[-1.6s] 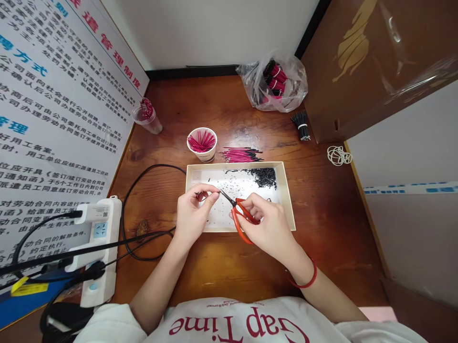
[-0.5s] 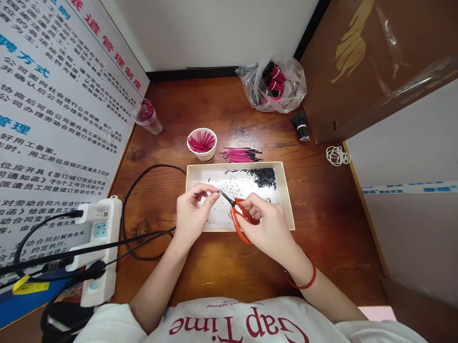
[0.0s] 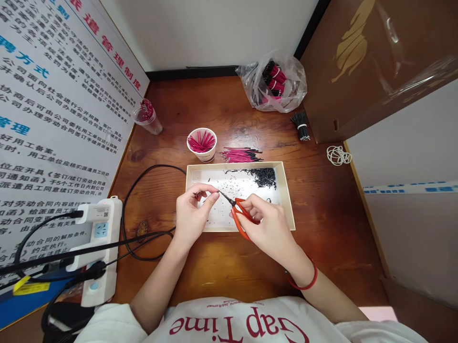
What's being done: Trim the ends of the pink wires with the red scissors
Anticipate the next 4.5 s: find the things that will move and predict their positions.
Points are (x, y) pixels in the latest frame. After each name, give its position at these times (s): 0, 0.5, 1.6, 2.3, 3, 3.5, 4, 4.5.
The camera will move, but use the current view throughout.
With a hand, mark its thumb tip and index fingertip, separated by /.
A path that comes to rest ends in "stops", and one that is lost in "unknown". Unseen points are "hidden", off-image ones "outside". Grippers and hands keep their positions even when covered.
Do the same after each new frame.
red scissors: (238, 209) (238, 207) (240, 208) (264, 207) (265, 212) (267, 214) (249, 210) (241, 206)
pink wire with black tip: (213, 192) (213, 191) (213, 192) (224, 244) (223, 271) (221, 276) (207, 196) (209, 192)
bunch of pink wires: (198, 196) (195, 196) (196, 196) (204, 215) (189, 234) (186, 238) (182, 216) (190, 208)
left hand: (218, 193)/(217, 193) (218, 192)/(216, 192) (216, 192)/(215, 192) (240, 221)/(228, 222) (239, 238)/(232, 240) (236, 241)/(231, 240) (214, 197)/(218, 194) (212, 192)/(220, 190)
right hand: (234, 211)/(242, 219) (231, 211)/(243, 216) (233, 210)/(244, 214) (227, 225)/(255, 202) (226, 229)/(250, 205) (221, 235)/(252, 207) (239, 214)/(246, 205) (239, 209)/(239, 208)

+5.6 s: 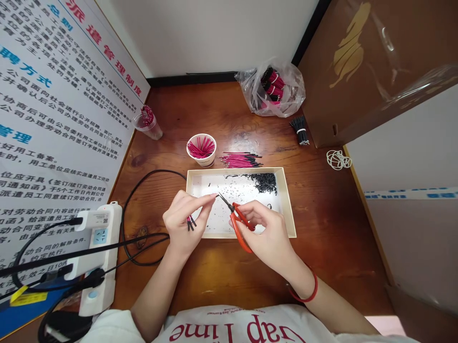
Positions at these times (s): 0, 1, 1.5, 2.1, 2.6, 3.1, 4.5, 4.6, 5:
red scissors: (237, 215) (239, 214) (237, 216) (236, 216) (240, 206) (244, 205) (260, 195) (255, 197) (252, 210)
pink wire with black tip: (210, 198) (211, 199) (211, 200) (211, 200) (196, 187) (216, 204) (238, 207) (236, 208) (228, 227)
bunch of pink wires: (190, 221) (190, 222) (190, 222) (190, 223) (183, 204) (195, 203) (207, 199) (204, 203) (201, 219)
left hand: (211, 199)/(218, 198) (210, 199)/(217, 199) (210, 199)/(217, 199) (210, 199)/(217, 199) (201, 188)/(201, 182) (226, 203)/(219, 203) (222, 206)/(221, 191) (220, 201)/(220, 196) (233, 217)/(232, 213)
right hand: (233, 219)/(234, 219) (236, 218)/(239, 220) (232, 219)/(237, 221) (233, 219)/(237, 222) (235, 209)/(242, 212) (246, 206)/(237, 208) (245, 194)/(261, 191) (240, 197)/(257, 194) (224, 217)/(249, 206)

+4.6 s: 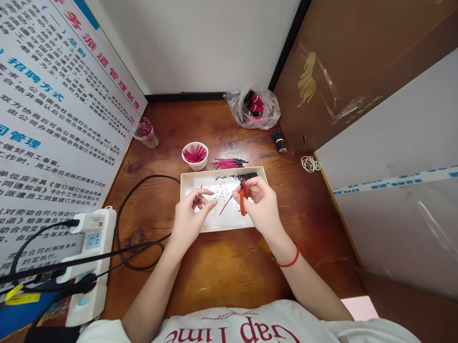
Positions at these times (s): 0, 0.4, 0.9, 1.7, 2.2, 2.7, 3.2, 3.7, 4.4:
red scissors: (242, 192) (239, 199) (236, 197) (237, 199) (240, 206) (245, 154) (241, 154) (242, 202) (235, 205)
pink wire with black tip: (227, 203) (220, 216) (215, 238) (211, 244) (221, 218) hidden hidden hidden hidden
bunch of pink wires: (198, 201) (197, 212) (187, 215) (185, 214) (190, 216) (202, 195) (202, 200) (200, 202) (195, 199)
pink wire with black tip: hidden hidden hidden hidden hidden hidden hidden (219, 220) (205, 194)
left hand: (213, 199)/(213, 195) (224, 208)/(223, 207) (224, 216)/(222, 218) (224, 217)/(218, 225) (225, 219)/(219, 224) (206, 193)/(213, 194) (211, 196)/(204, 204) (211, 201)/(205, 209) (207, 194)/(209, 194)
right hand: (230, 192)/(244, 190) (216, 205)/(236, 197) (211, 212)/(230, 200) (216, 209)/(229, 200) (219, 223)/(235, 206) (239, 161)/(247, 154) (234, 162)/(242, 158) (215, 213)/(241, 193) (231, 209)/(233, 204)

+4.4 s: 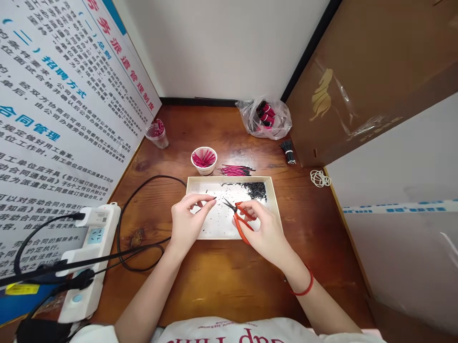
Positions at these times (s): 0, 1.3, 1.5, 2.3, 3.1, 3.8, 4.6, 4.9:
right hand: (236, 218)/(238, 213) (235, 217)/(233, 216) (233, 218)/(236, 218) stops

